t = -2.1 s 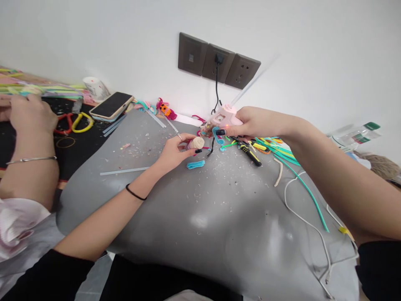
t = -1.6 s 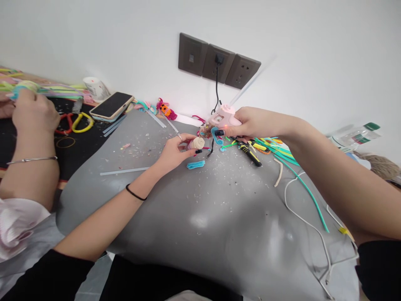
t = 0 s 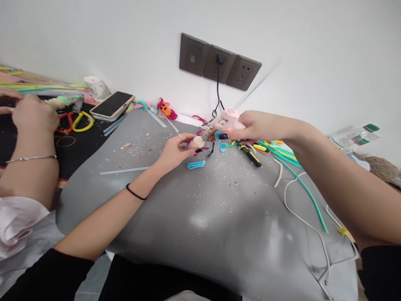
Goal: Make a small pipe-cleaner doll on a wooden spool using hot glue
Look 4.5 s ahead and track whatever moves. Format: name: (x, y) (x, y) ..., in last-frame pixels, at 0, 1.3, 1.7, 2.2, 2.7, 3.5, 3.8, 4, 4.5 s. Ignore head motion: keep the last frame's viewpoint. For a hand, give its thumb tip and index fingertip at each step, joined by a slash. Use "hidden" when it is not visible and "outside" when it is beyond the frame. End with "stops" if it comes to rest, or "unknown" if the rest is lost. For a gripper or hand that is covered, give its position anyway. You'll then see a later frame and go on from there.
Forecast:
right hand: (221, 138)/(244, 137) (220, 138)/(245, 136) (221, 137)/(246, 137) (221, 137)/(246, 138) (223, 135)/(246, 137) (224, 138)/(242, 138) (222, 138)/(239, 142) (222, 138)/(235, 142) (223, 139)/(242, 141)

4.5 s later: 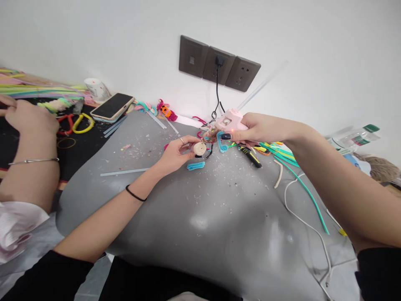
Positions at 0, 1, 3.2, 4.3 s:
pink hot glue gun: (229, 123) (231, 122) (129, 126) (129, 126)
cream and pink pipe-cleaner doll: (199, 149) (197, 146) hidden (206, 127)
magenta pipe-cleaner hair coil: (166, 146) hidden (169, 148) (226, 128)
right hand: (222, 140)/(242, 142) (222, 141)/(238, 141) (172, 144)/(167, 141) (225, 132)/(223, 131)

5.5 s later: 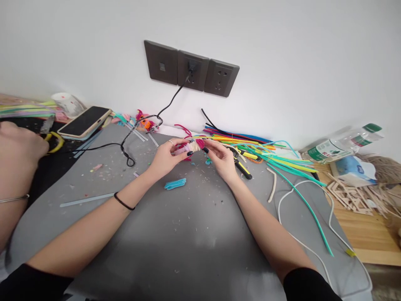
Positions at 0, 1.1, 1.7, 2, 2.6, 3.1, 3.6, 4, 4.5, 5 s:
magenta pipe-cleaner hair coil: (200, 144) (199, 142) (198, 142) (198, 139) (196, 133) (191, 136) (189, 138) (186, 139) stops
left hand: (191, 152)/(189, 143) (192, 151)/(188, 142) (192, 150)/(188, 142) (191, 150)/(186, 140) (193, 148)/(189, 142) (180, 143)/(184, 132) (178, 143)/(186, 141) (183, 142)/(183, 131) (186, 144)/(186, 133) (183, 142)/(185, 132)
right hand: (205, 150)/(203, 140) (206, 152)/(201, 138) (205, 153)/(199, 140) (205, 150)/(206, 136) (193, 152)/(192, 149) (193, 155)/(193, 146) (191, 157)/(192, 148) stops

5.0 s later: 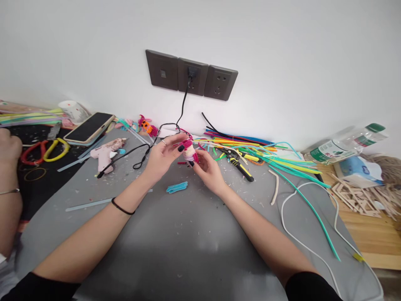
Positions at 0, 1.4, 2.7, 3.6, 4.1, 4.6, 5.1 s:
left hand: (184, 146)/(185, 136) (186, 146)/(189, 144) (186, 149)/(185, 140) (182, 142)/(187, 141) (175, 138)/(184, 136) (183, 143)/(187, 142) (183, 143)/(187, 142)

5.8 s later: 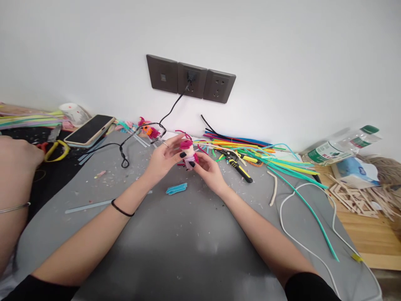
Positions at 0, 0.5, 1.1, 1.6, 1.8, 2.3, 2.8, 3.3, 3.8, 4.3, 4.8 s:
cream and pink pipe-cleaner doll: (189, 155) (150, 121) (99, 115) (101, 115) (105, 113) (124, 111) (195, 140) (200, 149) stops
magenta pipe-cleaner hair coil: (186, 145) (144, 105) (96, 101) (97, 101) (102, 100) (123, 95) (201, 128) (205, 137) stops
left hand: (188, 153)/(187, 140) (153, 125)/(151, 121) (93, 119)/(96, 116) (95, 120)/(101, 117) (99, 120)/(104, 116) (118, 119)/(118, 113) (189, 143)/(185, 140) (192, 150)/(192, 151) (190, 158)/(190, 161) (186, 156)/(188, 154) (187, 158)/(192, 157)
right hand: (191, 164)/(189, 155) (196, 158)/(200, 147) (197, 159)/(200, 150) (197, 160)/(198, 151) (197, 159)/(198, 151) (196, 160)/(197, 152) (203, 153)/(201, 146) (202, 153)/(203, 150) stops

